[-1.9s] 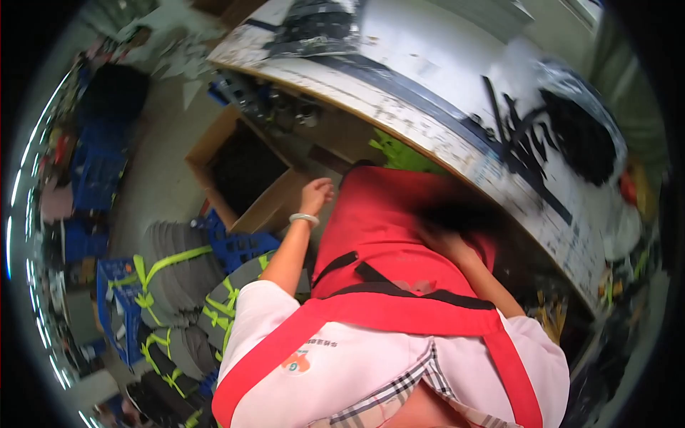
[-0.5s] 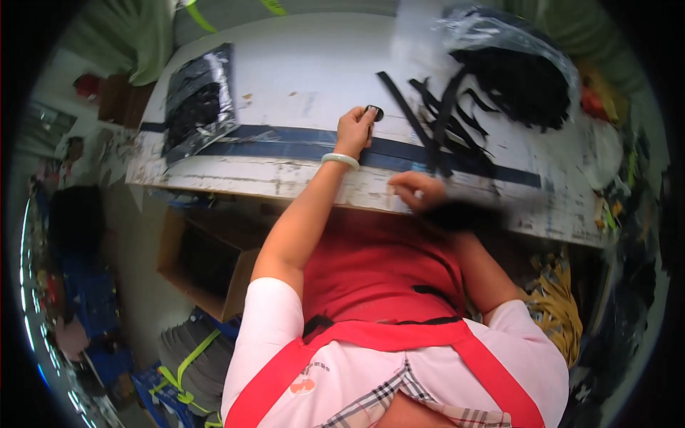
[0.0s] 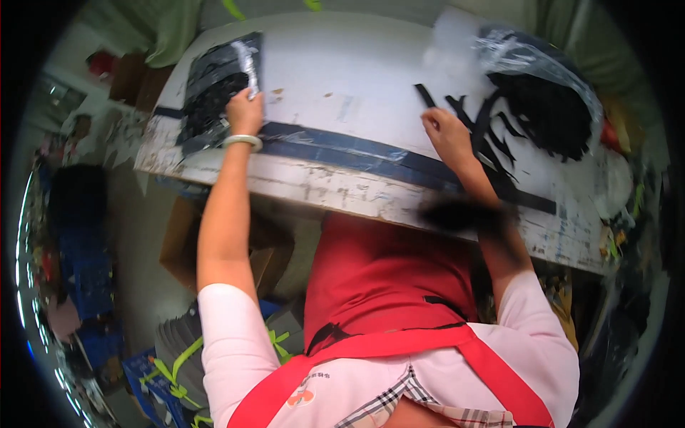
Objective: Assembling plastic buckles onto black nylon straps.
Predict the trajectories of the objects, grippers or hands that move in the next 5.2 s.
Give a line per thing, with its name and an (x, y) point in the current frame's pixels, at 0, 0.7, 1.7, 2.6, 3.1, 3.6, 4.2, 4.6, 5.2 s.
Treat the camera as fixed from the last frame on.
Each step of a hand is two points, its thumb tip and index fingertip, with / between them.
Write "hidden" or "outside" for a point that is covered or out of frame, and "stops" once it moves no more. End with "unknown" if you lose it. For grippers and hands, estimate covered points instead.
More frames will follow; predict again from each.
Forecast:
clear plastic bag of black buckles: (221, 91) (220, 89) (376, 153) stops
open cardboard box: (193, 244) (193, 244) (193, 244) (218, 249) (244, 259) (253, 269) stops
black plastic buckle: hidden hidden hidden hidden hidden (324, 254) (350, 248) (349, 251) (362, 256)
black nylon strap: (428, 100) (435, 131) (458, 203) (349, 273) (349, 272) (348, 265) (373, 270) stops
left hand: (263, 93)/(255, 97) (265, 90)/(259, 92) (417, 217)/(420, 205) (255, 261)/(257, 261) (304, 271)/(304, 270) (333, 256)/(328, 243) (356, 257)/(352, 246) (357, 265)/(359, 256) (356, 263)/(359, 255)
right hand: (426, 120)/(425, 119) (416, 106)/(412, 110) (462, 212)/(457, 207) (355, 272)/(360, 274) (356, 270)/(356, 271) (354, 263)/(355, 266) (365, 256)/(364, 260) (366, 253)/(356, 249) (377, 273)/(384, 278)

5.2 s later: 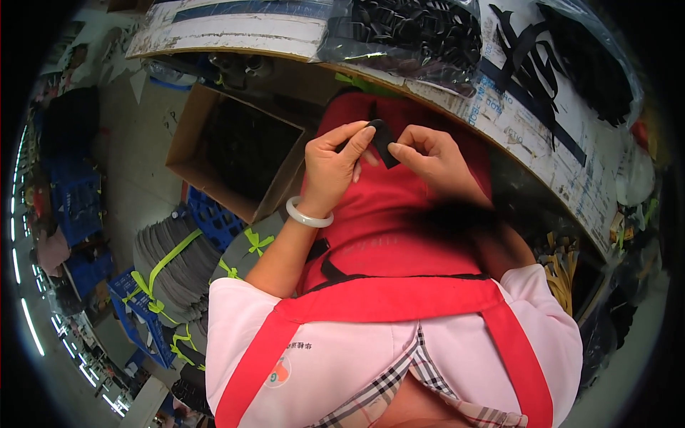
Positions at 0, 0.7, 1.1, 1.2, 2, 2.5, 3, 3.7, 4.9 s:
black plastic buckle: (376, 127) (289, 164) hidden hidden hidden hidden hidden hidden hidden
black plastic buckle: hidden hidden (249, 162) (284, 147) (381, 126) (395, 137) (397, 129) (396, 136) (392, 146)
black nylon strap: (385, 148) (298, 146) hidden hidden hidden hidden hidden hidden hidden
black nylon strap: hidden hidden (503, 83) (502, 83) (611, 125) (421, 179) (412, 181) (411, 172) (389, 159)
left hand: (368, 132)/(373, 125) (279, 163)/(286, 161) (256, 163)/(250, 148) (292, 150)/(287, 132) (390, 134)/(389, 126) (397, 144)/(400, 131) (384, 139)/(392, 123) (386, 147)/(393, 136) (384, 152)/(388, 139)
right hand: (394, 150)/(401, 159) (385, 117)/(382, 127) (510, 86)/(506, 72) (502, 96)/(501, 81) (631, 120)/(624, 91) (408, 141)/(407, 151) (414, 129)/(408, 135) (407, 132)/(395, 134) (404, 142)/(395, 148)

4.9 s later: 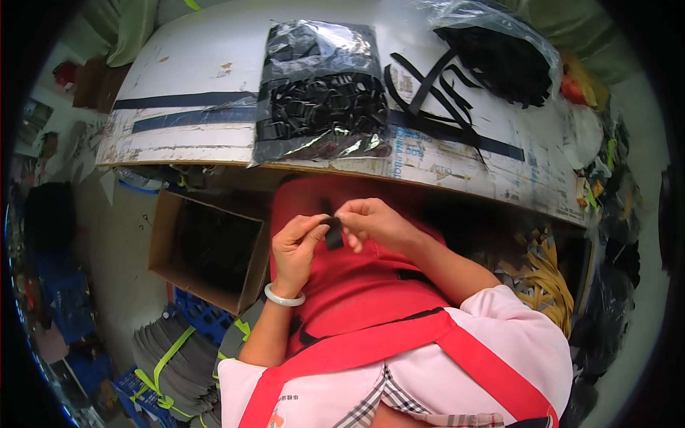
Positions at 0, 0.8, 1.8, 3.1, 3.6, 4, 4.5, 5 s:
handful of black plastic buckles: hidden hidden (295, 103) (332, 256) (325, 250) (326, 245) (326, 236) (321, 231)
black plastic buckle: hidden hidden hidden hidden (340, 219) (338, 210) (340, 200) (339, 203)
black nylon strap: (420, 78) (420, 78) (420, 78) (420, 78) (405, 71) (444, 92) (371, 238) (373, 232)
left hand: (326, 229)/(327, 217) (317, 128)/(299, 100) (295, 78)/(302, 75) (335, 235)/(347, 239) (333, 225)/(337, 227) (336, 216)/(341, 213) (341, 214)/(340, 205) (336, 217)/(334, 207)
right hand: (341, 215)/(337, 222) (318, 253)/(318, 251) (337, 206)/(335, 208) (394, 161)/(394, 158) (419, 85)/(421, 78) (449, 98)/(446, 84) (356, 211)/(355, 228) (352, 201)/(346, 207)

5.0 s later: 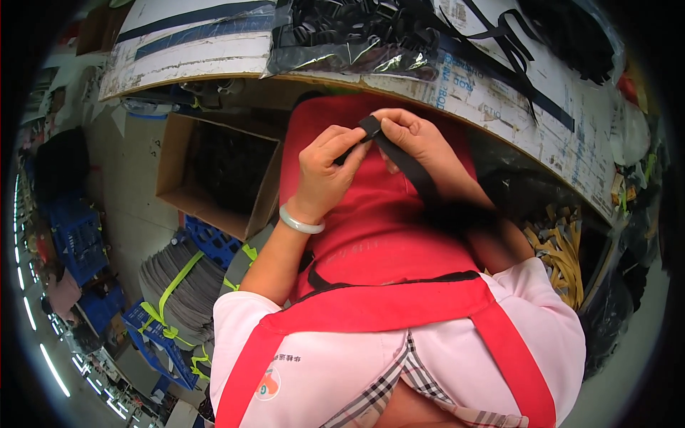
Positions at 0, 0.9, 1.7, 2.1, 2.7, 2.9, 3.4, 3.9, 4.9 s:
handful of black plastic buckles: (342, 156) (335, 163) (304, 185) (201, 220) (325, 193) (326, 189) (340, 177) (330, 160) (324, 155)
black plastic buckle: (369, 125) (370, 139) (337, 169) hidden hidden hidden hidden hidden hidden
black nylon strap: (407, 166) (375, 162) (337, 192) hidden hidden hidden hidden hidden hidden
black plastic buckle: hidden hidden hidden hidden (324, 172) (347, 143) (359, 144) (336, 116) (350, 120)
black nylon strap: hidden hidden hidden hidden (472, 6) (472, 6) (472, 6) (388, 15) (398, 177)
left hand: (363, 142)/(362, 129) (361, 147)/(364, 137) (324, 172)/(326, 163) (189, 198)/(189, 185) (301, 149)/(345, 173) (325, 152)/(346, 159) (355, 145)/(364, 153) (333, 124)/(344, 130) (346, 138)/(349, 121)
right hand: (386, 125)/(377, 131) (381, 135)/(378, 139) (346, 153)/(349, 165) (331, 158)/(331, 160) (337, 171)/(332, 166) (355, 143)/(351, 147) (407, 84)/(408, 82) (410, 32)/(405, 17) (367, 117)/(356, 124)

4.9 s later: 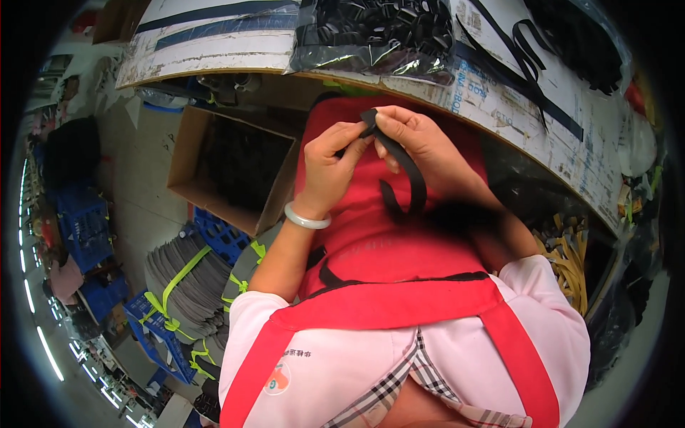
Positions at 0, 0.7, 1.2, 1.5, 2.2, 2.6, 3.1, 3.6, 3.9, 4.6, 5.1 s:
handful of black plastic buckles: (342, 151) (347, 163) (338, 161) (333, 170) (321, 192) (341, 184) (351, 174) (359, 167) (345, 150) (346, 150) (347, 177)
black plastic buckle: (369, 119) (374, 131) (376, 138) (374, 154) hidden hidden hidden hidden hidden hidden hidden
black nylon strap: (412, 177) (405, 174) (395, 174) (397, 180) hidden hidden hidden hidden hidden hidden hidden
black plastic buckle: hidden hidden hidden hidden hidden (346, 141) (355, 132) (361, 125) (361, 126) (366, 127) (367, 138)
black nylon strap: (487, 56) (487, 56) (487, 56) (487, 56) (487, 56) (487, 56) (463, 16) (387, 147) (396, 161) (397, 167) (378, 157)
left hand: (364, 136)/(367, 120) (370, 139)/(369, 130) (366, 148)/(368, 135) (361, 157)/(365, 146) (315, 165)/(318, 147) (352, 151)/(352, 142) (365, 143)/(367, 139) (370, 135)/(374, 133) (368, 140)/(370, 133) (365, 139)/(366, 130) (359, 142)/(367, 138)
right hand: (386, 115)/(374, 122) (388, 145)/(394, 126) (381, 148)/(384, 125) (381, 136)/(379, 144) (324, 172)/(327, 174) (368, 143)/(365, 149) (471, 23)/(474, 18) (390, 131)/(389, 143) (384, 133)/(382, 145) (386, 129)/(382, 137) (378, 153)/(377, 144)

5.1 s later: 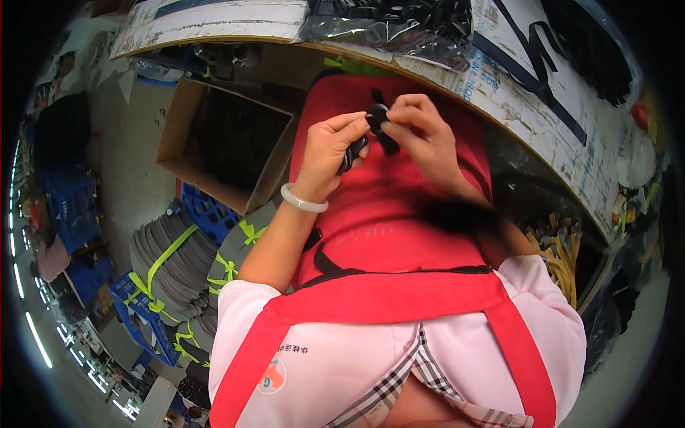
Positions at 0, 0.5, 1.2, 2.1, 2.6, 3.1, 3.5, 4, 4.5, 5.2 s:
handful of black plastic buckles: (351, 155) (356, 158) (340, 144) (331, 172) (359, 172) (362, 159) (363, 137) (360, 134) (366, 146) (375, 163)
black plastic buckle: hidden hidden hidden hidden (385, 150) (384, 126) (397, 122) (397, 117) (394, 127) (401, 122)
black nylon strap: (537, 59) (537, 59) (537, 59) (537, 59) (537, 59) (524, 59) (436, 163) (434, 166) (423, 163) (410, 146)
left hand: (367, 119)/(375, 116) (374, 125)/(374, 114) (369, 134)/(367, 123) (324, 127)/(342, 126) (381, 146)/(389, 134) (380, 126)/(385, 131) (393, 132)/(391, 127) (390, 128)/(387, 122) (383, 138)/(385, 132) (396, 132)/(397, 122)
right hand: (387, 132)/(387, 123) (394, 140)/(405, 151) (391, 119)/(383, 127) (333, 152)/(340, 157) (399, 133)/(397, 145) (487, 81)/(488, 73) (416, 129)/(413, 137) (414, 127)/(413, 137) (408, 119)/(395, 121) (413, 138)/(417, 128)

